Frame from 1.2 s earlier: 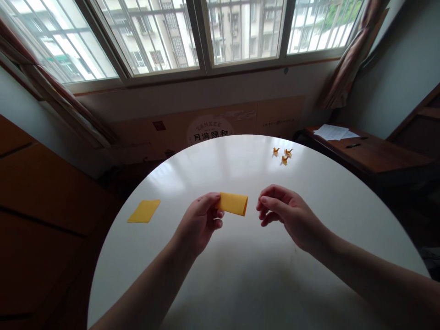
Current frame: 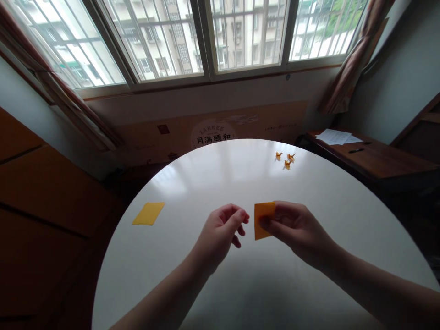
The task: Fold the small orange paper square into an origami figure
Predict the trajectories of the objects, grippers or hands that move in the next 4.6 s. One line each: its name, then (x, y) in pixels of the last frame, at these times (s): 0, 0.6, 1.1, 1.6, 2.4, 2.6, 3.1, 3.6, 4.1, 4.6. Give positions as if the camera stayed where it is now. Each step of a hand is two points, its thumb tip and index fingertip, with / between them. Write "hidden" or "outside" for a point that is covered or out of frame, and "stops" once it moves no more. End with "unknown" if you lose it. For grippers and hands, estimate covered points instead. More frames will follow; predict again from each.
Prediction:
folded orange paper: (264, 220) (262, 232) stops
left hand: (250, 213)/(249, 223) (258, 222)/(254, 229) (254, 222)/(253, 225) (258, 222)/(256, 228) stops

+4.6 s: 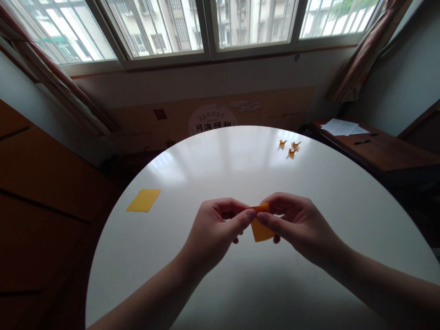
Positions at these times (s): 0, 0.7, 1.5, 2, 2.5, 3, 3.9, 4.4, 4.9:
left hand: (261, 213)/(257, 218) (261, 216)/(258, 223) (261, 217)/(258, 225) (259, 213)/(254, 221) (256, 210)/(253, 218) (258, 211)/(253, 218) (254, 207)/(250, 215) (253, 208)/(251, 213) (255, 210)/(253, 216)
right hand: (257, 221)/(256, 217) (257, 218)/(260, 218) (263, 209)/(260, 220) (259, 212)/(261, 213) (259, 212)/(261, 210) (260, 207)/(263, 217) (258, 209)/(255, 208) (255, 210)/(255, 210) (252, 223)/(253, 222)

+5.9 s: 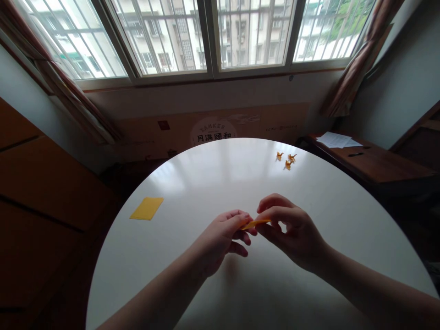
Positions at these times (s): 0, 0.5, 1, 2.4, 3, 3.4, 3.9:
folded orange paper: (255, 224) (261, 234) (259, 230) (256, 216) (249, 229) (254, 241) (250, 237)
left hand: (253, 216)/(253, 225) (259, 220)/(255, 228) (255, 218)/(254, 225) (255, 218)/(254, 225) (241, 209)/(240, 206) (239, 233)/(244, 236) (271, 292)/(269, 257)
right hand: (257, 227)/(255, 228) (257, 228)/(264, 235) (257, 223)/(261, 229) (262, 204)/(259, 209) (253, 225)/(253, 233) (258, 223)/(254, 225) (262, 234)/(255, 237)

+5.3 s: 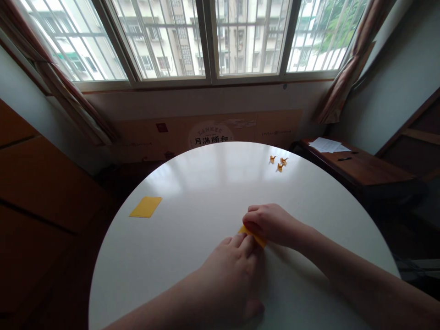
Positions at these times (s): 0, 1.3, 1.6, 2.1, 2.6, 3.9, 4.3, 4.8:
left hand: (266, 310)/(270, 248) (265, 308)/(266, 254) (265, 308)/(268, 253) (264, 307)/(269, 246) (259, 285)/(265, 252) (239, 224)/(242, 221) (241, 232)/(244, 231) (238, 223)/(242, 224)

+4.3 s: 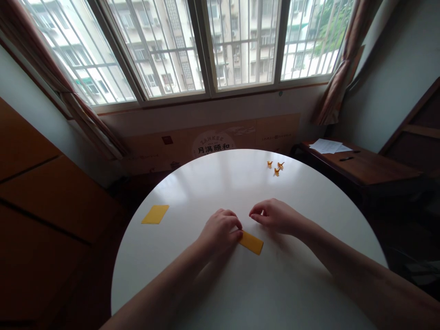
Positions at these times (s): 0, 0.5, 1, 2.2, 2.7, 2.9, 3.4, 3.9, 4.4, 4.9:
folded orange paper: (250, 242) (249, 232) (243, 214) (240, 215) (240, 216) (241, 212) (241, 219) (239, 232) (244, 223) (248, 206)
left hand: (240, 233)/(243, 232) (237, 225)/(240, 226) (232, 213)/(234, 216) (230, 207)/(231, 206) (236, 212)/(232, 225) (233, 209)/(230, 222) (239, 218)/(240, 228) (250, 247)/(255, 247) (247, 245)/(253, 247) (245, 242)/(249, 244)
right hand: (252, 216)/(250, 219) (251, 213)/(248, 216) (250, 216)/(249, 219) (245, 214)/(248, 219) (243, 213)/(246, 220) (244, 210)/(247, 217) (244, 218)/(247, 225) (245, 226)/(250, 233) (245, 215)/(250, 225) (252, 198)/(257, 209)

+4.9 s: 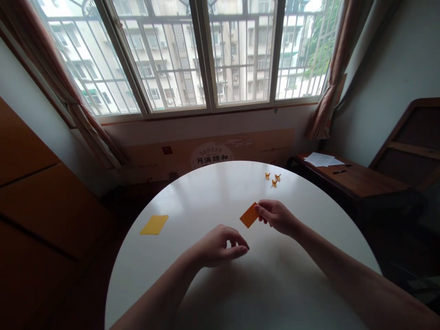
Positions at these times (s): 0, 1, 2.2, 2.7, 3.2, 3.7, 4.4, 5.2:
folded orange paper: (250, 215) (250, 214) (241, 218) (243, 221) (243, 213) (249, 216) stops
left hand: (248, 251)/(251, 254) (243, 238)/(243, 246) (233, 214)/(234, 225) (239, 221)/(239, 230) (242, 227)/(249, 223) (245, 238)/(255, 224) (248, 243)/(258, 233) (247, 240)/(259, 235)
right hand: (253, 208)/(257, 218) (253, 207)/(256, 217) (247, 216)/(249, 226) (248, 218)/(252, 227) (252, 216)/(243, 199) (253, 227)/(235, 211) (262, 213)/(243, 202) (255, 230)/(233, 216)

